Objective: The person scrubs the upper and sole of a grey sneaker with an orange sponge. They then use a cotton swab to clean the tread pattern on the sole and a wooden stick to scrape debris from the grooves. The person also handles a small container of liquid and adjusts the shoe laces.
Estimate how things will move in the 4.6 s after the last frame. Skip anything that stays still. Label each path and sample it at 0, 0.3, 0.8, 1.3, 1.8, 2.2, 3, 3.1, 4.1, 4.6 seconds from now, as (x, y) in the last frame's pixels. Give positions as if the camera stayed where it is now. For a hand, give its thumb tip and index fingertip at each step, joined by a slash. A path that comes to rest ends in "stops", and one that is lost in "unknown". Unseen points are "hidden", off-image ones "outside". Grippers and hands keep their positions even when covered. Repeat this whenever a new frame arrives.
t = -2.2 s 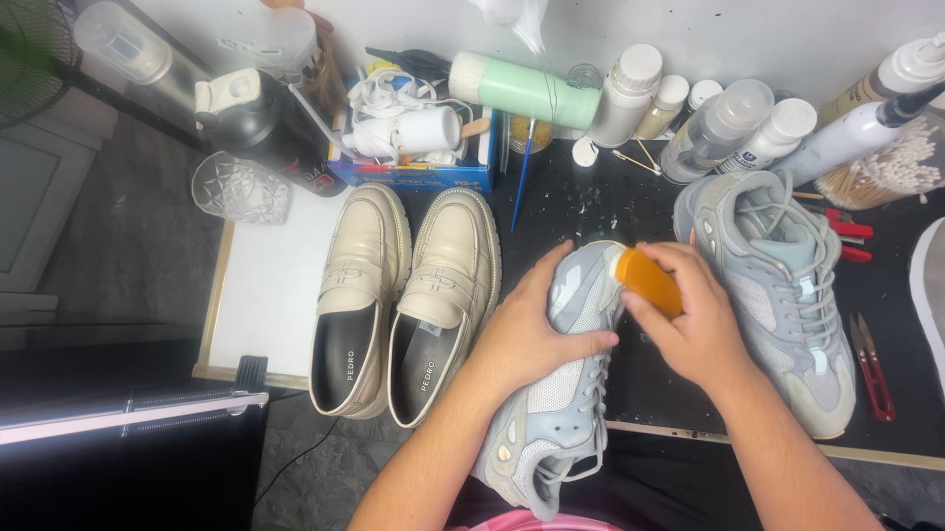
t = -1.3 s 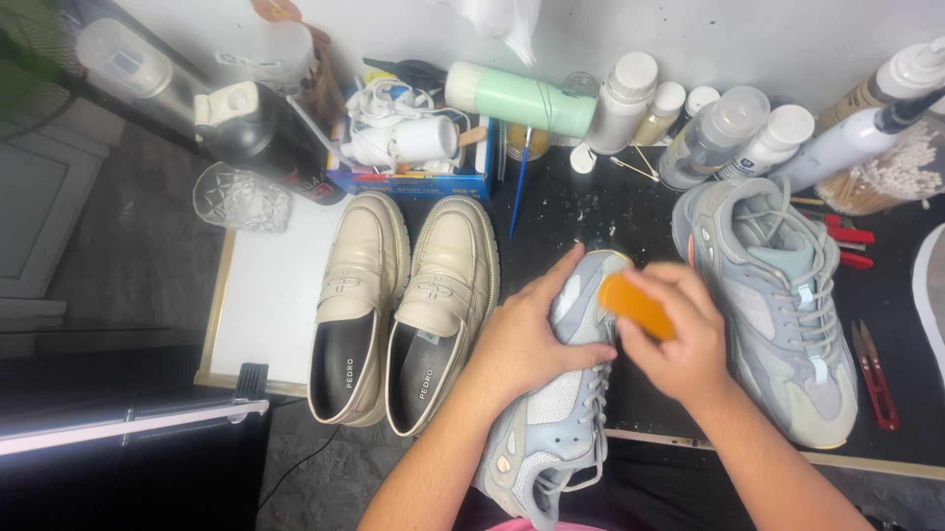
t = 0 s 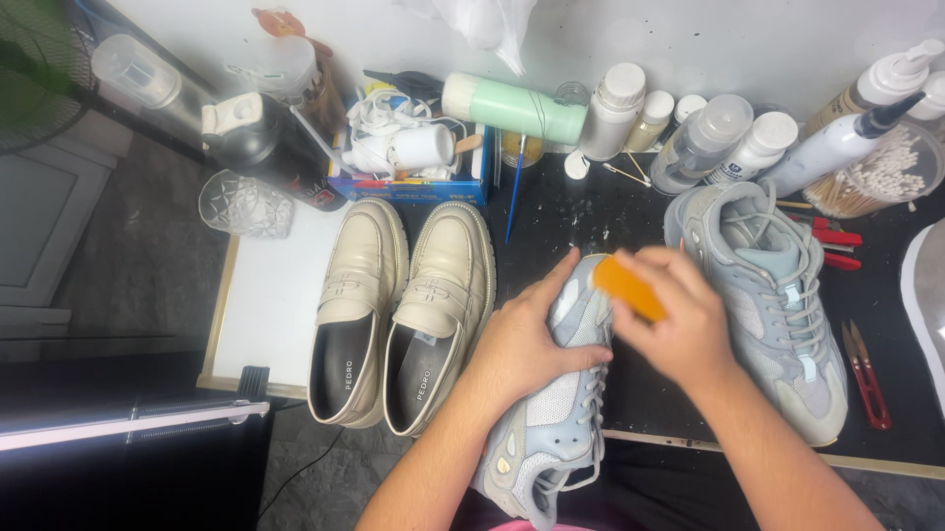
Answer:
grey sneaker with tan sole: (555, 389) (547, 388) (544, 386) (556, 376) (574, 372) (578, 375) (581, 377) (579, 379) (571, 375) (569, 372)
orange scrubbing brush: (629, 289) (619, 320) (639, 287) (637, 279) (642, 288) (646, 315) (654, 314) (641, 341) (633, 319) (634, 284)
left hand: (603, 364)/(571, 249) (599, 358)/(567, 246) (592, 354)/(557, 245) (590, 336)/(543, 232) (578, 286)/(589, 244) (579, 289)/(580, 240) (592, 297)/(589, 246) (594, 298)/(592, 246) (577, 300)/(579, 251) (567, 294)/(571, 247)
right hand: (620, 293)/(623, 249) (608, 321)/(613, 278) (628, 295)/(646, 260) (626, 289)/(638, 251) (629, 297)/(638, 262) (627, 334)/(634, 298) (636, 328)/(641, 301) (629, 349)/(629, 321) (620, 326)/(625, 302) (623, 296)/(629, 267)

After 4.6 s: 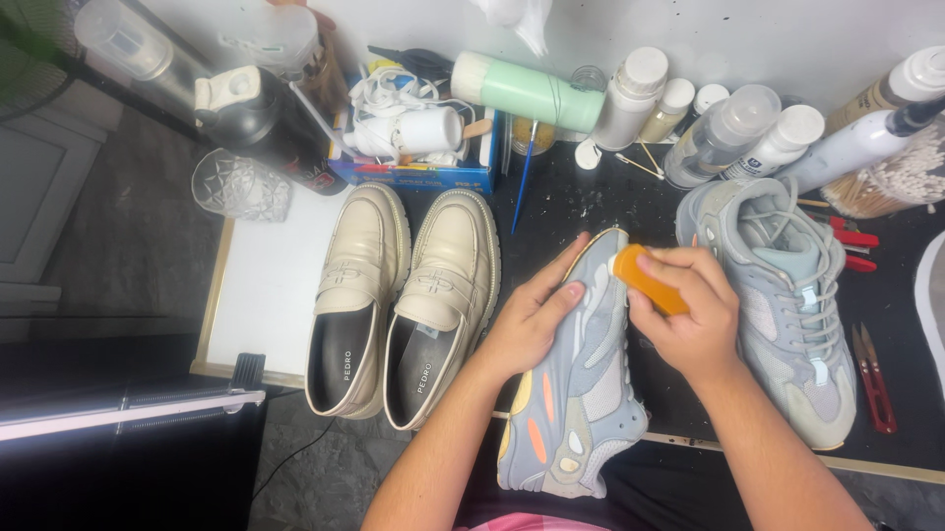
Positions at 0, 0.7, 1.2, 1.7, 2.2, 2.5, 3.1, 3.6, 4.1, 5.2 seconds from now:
grey sneaker with tan sole: (579, 369) (571, 370) (576, 369) (571, 369) (587, 322) (579, 318) (591, 314) stops
orange scrubbing brush: (650, 280) (654, 257) (657, 303) (646, 293) (665, 295) (664, 295) (671, 335) (645, 351) (671, 296) (629, 347)
left hand: (580, 289)/(584, 240) (557, 284)/(561, 241) (561, 299)/(551, 258) (559, 281)/(564, 251) (560, 342)/(552, 340) (610, 421)/(609, 342) (554, 380)/(550, 367) (560, 320)/(535, 304) (565, 307)/(520, 289) (563, 315)/(521, 294)
right hand: (636, 292)/(646, 263) (639, 267)/(651, 240) (642, 312)/(650, 280) (632, 293)/(643, 267) (663, 304)/(677, 279) (652, 306)/(676, 271) (662, 345)/(682, 313) (634, 356)/(644, 331) (657, 308)/(667, 282) (621, 356)/(625, 329)

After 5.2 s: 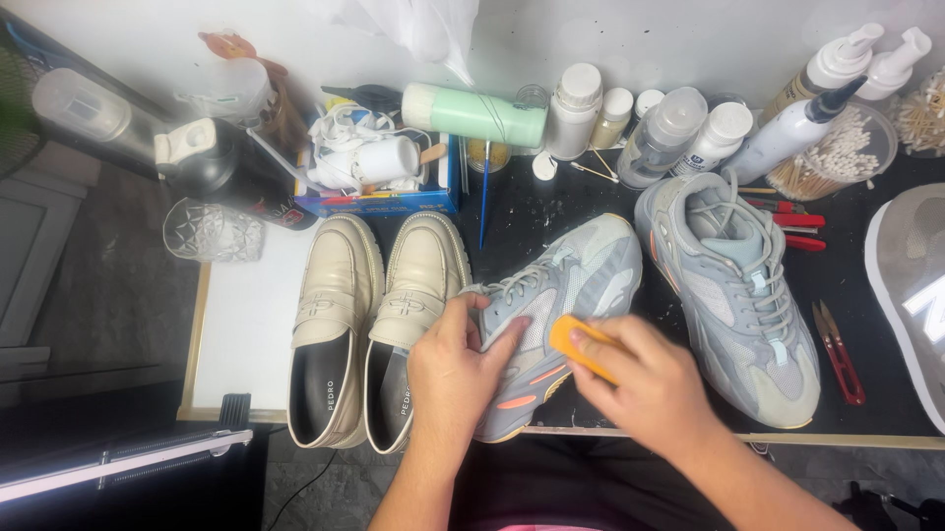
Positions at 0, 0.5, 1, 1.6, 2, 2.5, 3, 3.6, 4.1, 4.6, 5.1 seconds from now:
grey sneaker with tan sole: (552, 317) (548, 323) (549, 321) (539, 314) (543, 319) (562, 314) (586, 343) (583, 350) (566, 344) (574, 335) (577, 340)
orange scrubbing brush: (588, 348) (600, 297) (584, 358) (569, 346) (641, 310) (627, 323) (654, 327) stops
left hand: (523, 323)/(483, 306) (532, 332)/(493, 310) (528, 329)/(489, 309) (524, 325)/(485, 306) (526, 326)/(481, 291) (479, 317)/(518, 315) (518, 341)/(557, 344) (545, 336)/(514, 277) (557, 307)/(521, 251) (596, 356)/(565, 288) (594, 350)/(571, 304)
right hand: (582, 357)/(582, 331) (594, 312)/(594, 287) (584, 366)/(576, 341) (576, 355)/(563, 329) (642, 320)/(653, 280) (620, 343)/(635, 300) (628, 329)/(594, 289) (646, 330)/(593, 303) (607, 342)/(587, 282) (599, 359)/(589, 290) (597, 363)/(583, 296)

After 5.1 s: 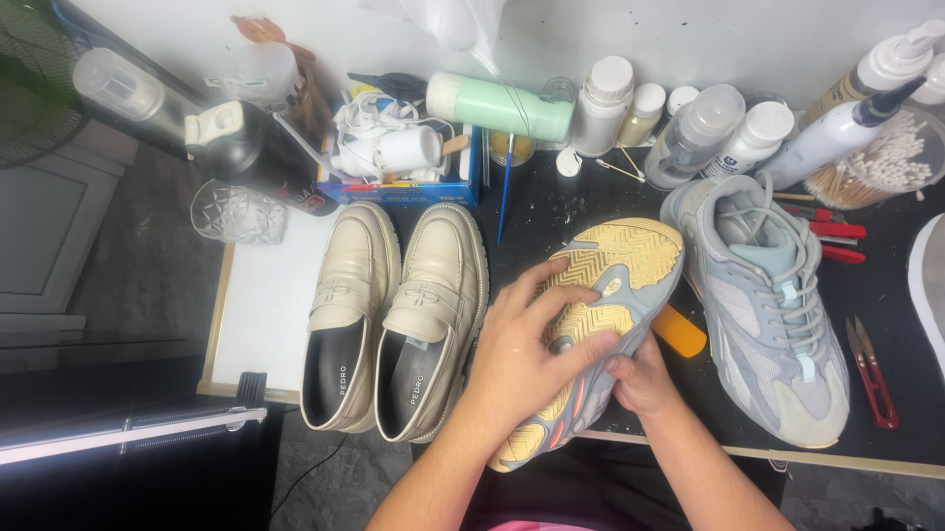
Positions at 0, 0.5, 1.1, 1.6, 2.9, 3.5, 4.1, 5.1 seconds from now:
grey sneaker with tan sole: (594, 333) (603, 357) (577, 354) (578, 347) (567, 338) (568, 337) (568, 340) (579, 367)
left hand: (611, 344)/(590, 296) (569, 318)/(555, 280) (557, 322)/(523, 287) (570, 348)/(548, 271) (579, 338)/(546, 260) (578, 338)/(547, 261) (578, 337)/(547, 261) (568, 346)/(541, 258)
right hand: (613, 358)/(602, 289) (682, 374)/(597, 279) (644, 335)/(614, 284) (621, 297)/(609, 276) (594, 305)/(584, 283) (579, 284)/(581, 268) (585, 286)/(581, 267) (616, 349)/(602, 301)

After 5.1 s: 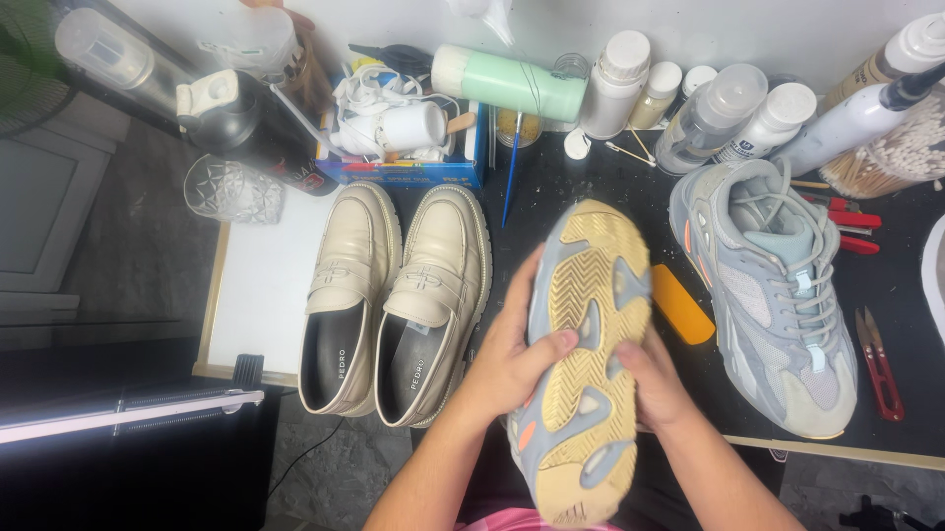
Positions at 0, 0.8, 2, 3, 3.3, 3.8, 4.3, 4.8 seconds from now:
grey sneaker with tan sole: (585, 357) (584, 352) (574, 278) (570, 293) (568, 293) (587, 288) stops
orange scrubbing brush: (681, 304) (681, 304) hidden (679, 295) (634, 306) (605, 323) (657, 276) (629, 309)
left hand: (575, 335)/(548, 245) (552, 328)/(562, 268) (548, 389)/(481, 282) (521, 356)/(520, 288) (522, 342)/(506, 275) (590, 359)/(548, 250) (585, 381)/(543, 254) (580, 382)/(540, 255)
right hand: (623, 340)/(608, 291) (602, 354)/(600, 298) (652, 283)/(649, 231) (668, 300)/(690, 269) (614, 321)/(628, 285) (593, 340)/(591, 314) (632, 298)/(635, 274) (615, 323)/(626, 305)

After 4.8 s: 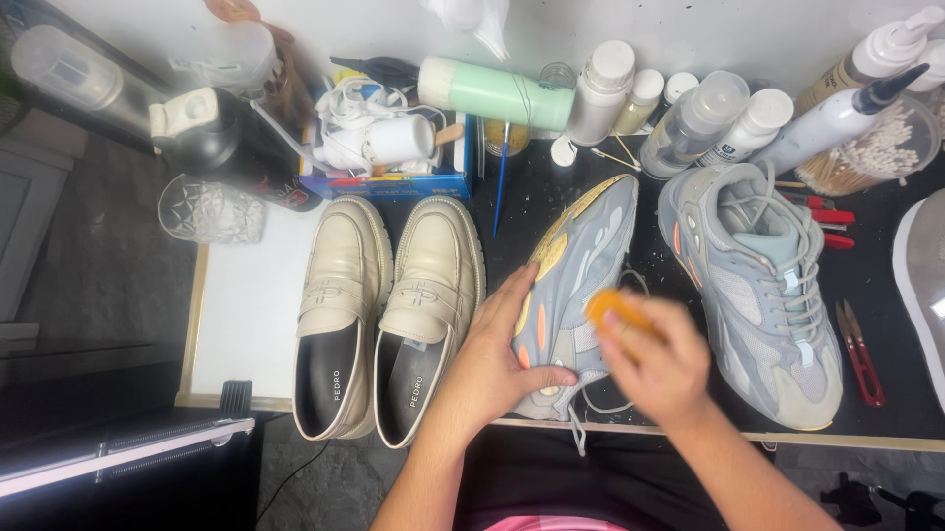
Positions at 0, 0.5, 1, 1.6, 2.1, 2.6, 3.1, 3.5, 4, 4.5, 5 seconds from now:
grey sneaker with tan sole: (571, 298) (567, 300) (568, 298) (565, 286) (561, 311) (558, 312) (563, 311) (563, 308) (560, 305) (559, 296) (560, 296)
orange scrubbing brush: (622, 314) (619, 301) (644, 252) (603, 307) (594, 322) (605, 288) (638, 256) (645, 246) (624, 270) (608, 264) (616, 248)
left hand: (576, 389)/(530, 263) (573, 385)/(526, 262) (572, 382)/(528, 260) (606, 366)/(533, 239) (555, 411)/(527, 278) (556, 410)/(520, 273) (555, 409)/(519, 271) (555, 407)/(520, 267) (551, 402)/(520, 259) (551, 394)/(512, 252) (549, 392)/(513, 250)
right hand: (607, 328)/(617, 310) (602, 310)/(605, 303) (622, 260)/(634, 232) (588, 321)/(588, 294) (581, 336)/(583, 314) (590, 303)/(592, 288) (610, 270)/(622, 246) (626, 256)/(641, 234) (601, 274)/(609, 251) (588, 269)/(600, 244) (595, 252)/(608, 229)

